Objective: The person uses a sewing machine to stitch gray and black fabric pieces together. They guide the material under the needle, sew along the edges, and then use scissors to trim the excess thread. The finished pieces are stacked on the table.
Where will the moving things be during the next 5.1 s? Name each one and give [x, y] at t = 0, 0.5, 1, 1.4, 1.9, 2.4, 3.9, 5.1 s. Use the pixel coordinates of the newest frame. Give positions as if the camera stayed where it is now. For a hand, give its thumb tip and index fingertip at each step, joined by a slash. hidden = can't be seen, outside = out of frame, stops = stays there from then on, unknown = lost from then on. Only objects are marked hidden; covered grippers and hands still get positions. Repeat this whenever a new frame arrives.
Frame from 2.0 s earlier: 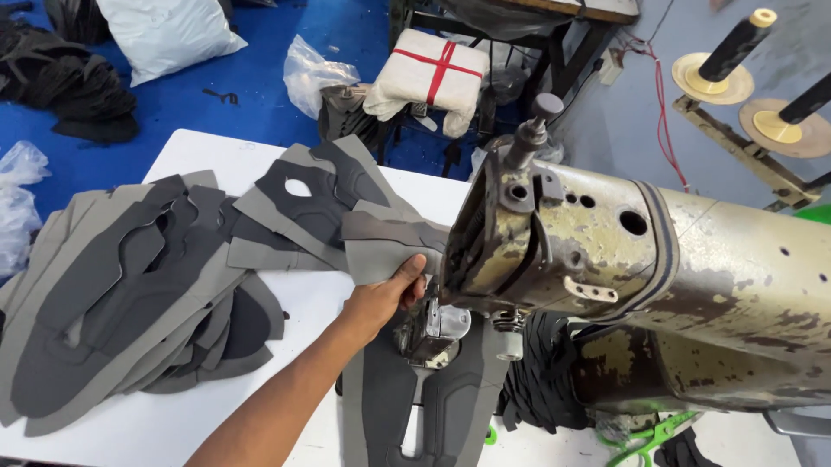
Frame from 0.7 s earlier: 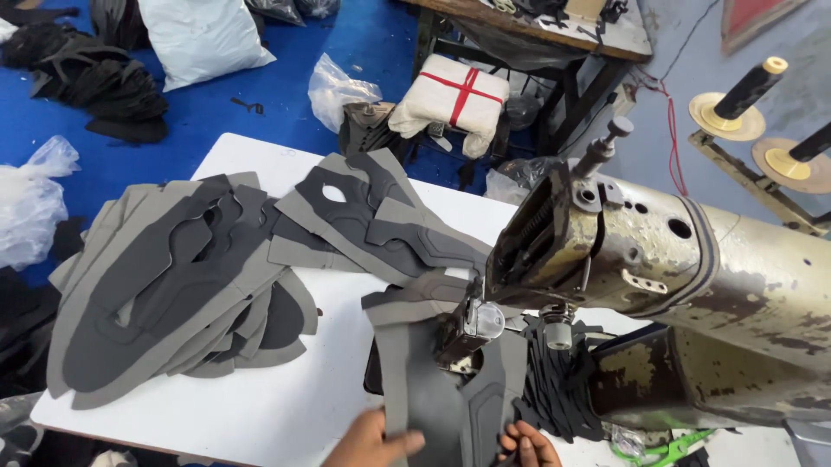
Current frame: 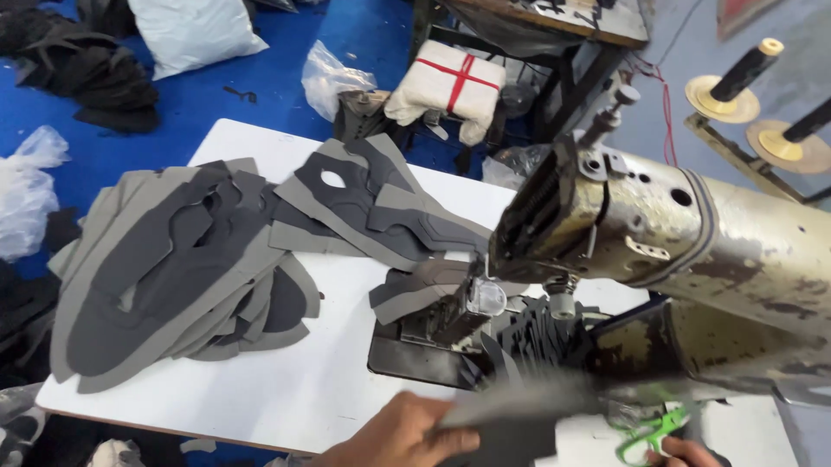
gray and black fabric shoe upper: [506, 422] [439, 394] [409, 388] [408, 391] [417, 390] [470, 404] [426, 380] [422, 373]
curved black fabric strip: hidden hidden [433, 386] [431, 379] [429, 364] [431, 358] [451, 381] [440, 377]
left hand: [473, 447]/[483, 444] [424, 426]/[424, 382] [411, 431]/[421, 418] [421, 441]/[424, 421] [413, 434]/[413, 409] [423, 411]/[419, 394] [431, 443]/[434, 403] [423, 402]/[425, 383]

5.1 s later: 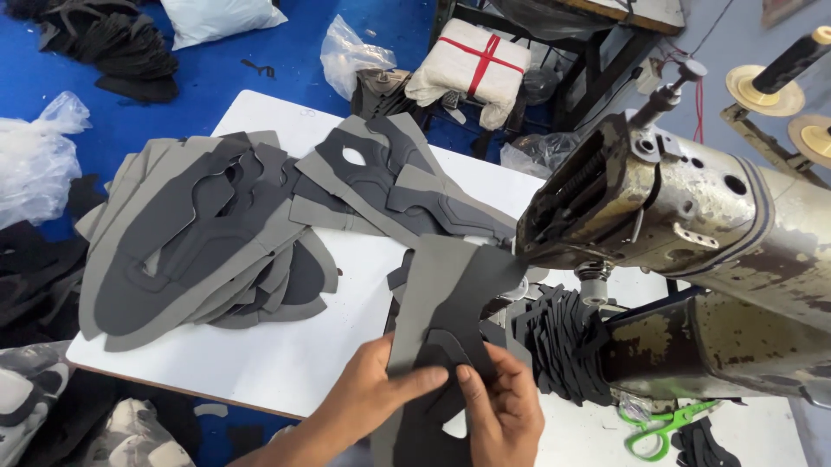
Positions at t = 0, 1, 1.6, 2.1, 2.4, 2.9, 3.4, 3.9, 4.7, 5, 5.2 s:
gray and black fabric shoe upper: [439, 357] [414, 321] [410, 293] [418, 292] [426, 313] [427, 309] [426, 302] [458, 298] [494, 319] stops
curved black fabric strip: [457, 361] [437, 337] [430, 299] [436, 295] [454, 314] [454, 317] [455, 303] [473, 294] [484, 305] stops
left hand: [443, 385]/[442, 367] [471, 294]/[469, 289] [465, 268]/[468, 268] [468, 269]/[467, 268] [476, 267]/[475, 265] [468, 275]/[482, 248] [472, 262]/[478, 240] [476, 261]/[476, 234] [471, 270]/[466, 257] [475, 303]/[476, 295] [473, 306]/[475, 293]
right hand: [464, 372]/[481, 345] [465, 322]/[457, 322] [456, 289]/[449, 297] [466, 286]/[460, 298] [485, 290]/[475, 301] [484, 293]/[477, 315] [488, 280]/[473, 301] [509, 289]/[498, 309] [539, 372]/[599, 336] [525, 371]/[568, 333] [521, 371]/[566, 332]

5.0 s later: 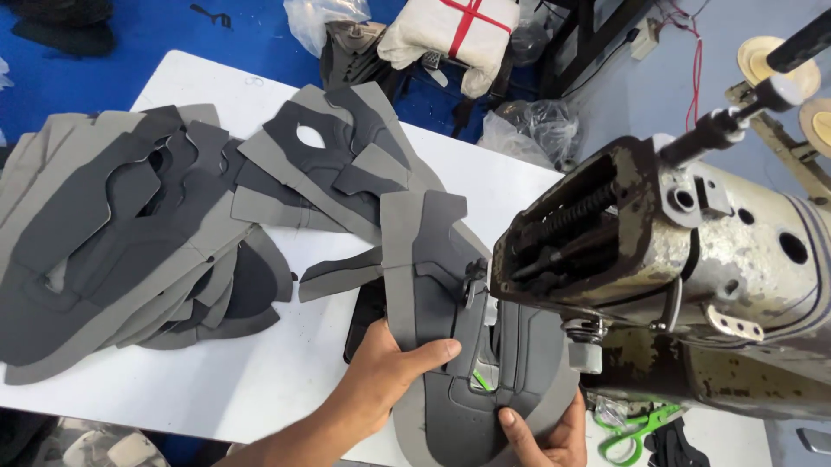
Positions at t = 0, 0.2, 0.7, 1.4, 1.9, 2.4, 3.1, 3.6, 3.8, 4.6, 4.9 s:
gray and black fabric shoe upper: [370, 178] [370, 178] [370, 178] [370, 178] [370, 178] [370, 178] [322, 223] [259, 222] [261, 213] [352, 152] [352, 152]
gray and black fabric shoe upper: [474, 350] [471, 347] [473, 347] [474, 324] [472, 311] [481, 320] [481, 320] [481, 320] [481, 320] [431, 314] [441, 311]
curved black fabric strip: [467, 324] [464, 321] [465, 318] [464, 280] [461, 252] [454, 268] [454, 268] [454, 268] [454, 268] [445, 282] [445, 283]
green-handled thread snips: [482, 380] [482, 380] [482, 380] hidden hidden hidden [431, 406] [318, 296] [302, 303] [547, 347] [551, 337]
left hand: [451, 346]/[453, 329] [448, 351]/[451, 327] [454, 350]/[452, 329] [457, 314]/[457, 283] [455, 308]/[454, 277] [396, 280]/[384, 246] [338, 254]/[328, 237] [309, 282]/[301, 260] [294, 264]/[289, 250] [455, 310]/[450, 277] [462, 301]/[461, 281]
right hand: [505, 410]/[556, 364] [501, 411]/[554, 365] [495, 418]/[551, 375] [502, 381]/[551, 347] [540, 396]/[525, 377] [475, 421]/[483, 391] [448, 396]/[441, 396] [345, 295]/[333, 331] [333, 303]/[329, 346] [508, 340]/[526, 314] [508, 328]/[520, 309]

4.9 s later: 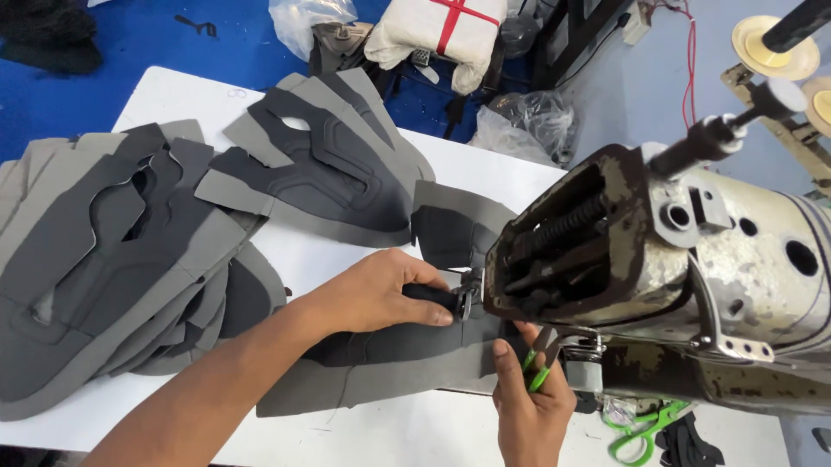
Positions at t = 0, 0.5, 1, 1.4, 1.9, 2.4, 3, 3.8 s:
gray and black fabric shoe upper: [428, 331] [428, 331] [427, 328] [452, 311] [454, 310] [468, 296] [449, 307] [456, 298]
curved black fabric strip: [435, 297] [429, 289] [427, 286] [441, 336] [441, 335] [447, 305] [438, 294] hidden
green-handled thread snips: [540, 361] [539, 345] [545, 346] [550, 413] [560, 398] [557, 358] [520, 382] [547, 342]
left hand: [446, 323]/[446, 300] [444, 315]/[448, 293] [443, 309]/[449, 289] [445, 385]/[439, 322] [442, 386]/[433, 323] [450, 341]/[439, 283] [435, 329]/[443, 274] [439, 326]/[451, 249]
right hand: [500, 345]/[512, 323] [508, 324]/[508, 328] [522, 321]/[512, 341] [517, 393]/[523, 365] [519, 386]/[531, 355] [521, 347]/[535, 339] [479, 366]/[494, 330] [512, 319]/[509, 335]

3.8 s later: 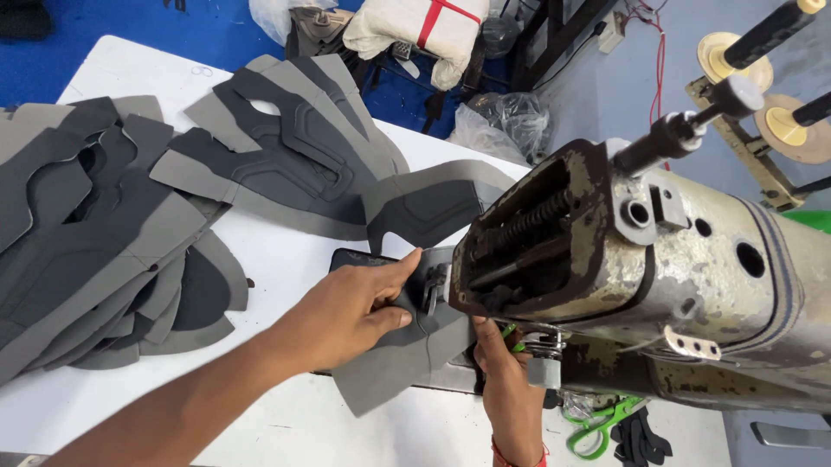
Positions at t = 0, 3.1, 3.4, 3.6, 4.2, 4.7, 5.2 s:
gray and black fabric shoe upper: [422, 292] [368, 328] stops
gray and black fabric shoe upper: [58, 246] outside outside outside [338, 460] outside outside
curved black fabric strip: hidden hidden hidden hidden [531, 432] [417, 437] [371, 428]
green-handled thread snips: [514, 340] [537, 389] [546, 410] [550, 421] [568, 462] outside [429, 436]
left hand: [407, 319]/[424, 242] outside outside/[234, 461] outside/[337, 411] outside outside outside
right hand: [481, 316]/[477, 332] [540, 356]/[532, 347] unknown

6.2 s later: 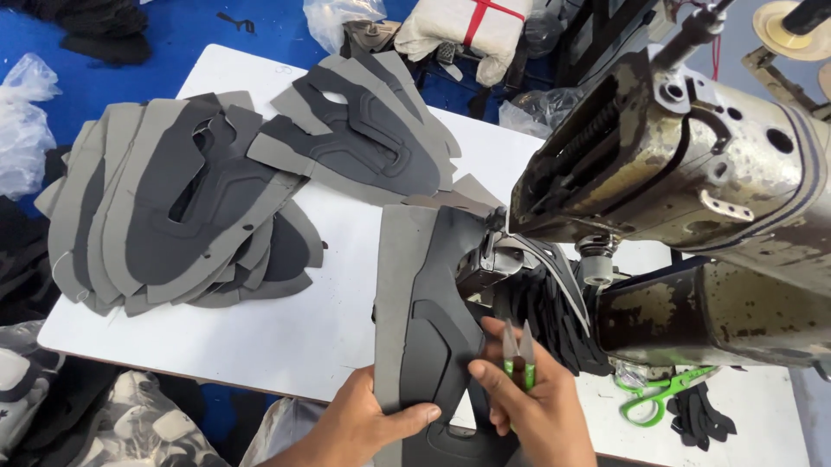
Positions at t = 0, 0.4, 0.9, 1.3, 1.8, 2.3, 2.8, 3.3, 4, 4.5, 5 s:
gray and black fabric shoe upper: [431, 350] [431, 348] [431, 346] [428, 348] [433, 350] [465, 351] [428, 370] [401, 300] [405, 266] [420, 289] [417, 281]
curved black fabric strip: [457, 348] [456, 347] [454, 346] [459, 349] [463, 354] [476, 357] [442, 394] [423, 303] [423, 263] [447, 281] [449, 274]
green-handled thread snips: [518, 357] [509, 350] [512, 349] [534, 347] [526, 348] [547, 399] [512, 400] [489, 322] [482, 289] [512, 287] [514, 283]
left hand: [431, 413]/[427, 378] [430, 417]/[426, 375] [433, 411]/[426, 378] [432, 408]/[431, 372] [435, 414]/[433, 396] [458, 357]/[457, 340] [466, 356]/[465, 335] [458, 274]/[453, 267] [457, 248]/[456, 247] [465, 243]/[475, 230] [463, 247]/[474, 229]
right hand: [476, 359]/[487, 325] [461, 351]/[472, 329] [464, 352]/[477, 324] [503, 336]/[494, 321] [475, 350]/[481, 327] [494, 372]/[507, 359] [471, 388]/[487, 353] [453, 307]/[462, 298] [451, 270]/[459, 281] [477, 271]/[479, 274] [483, 265]/[479, 285]

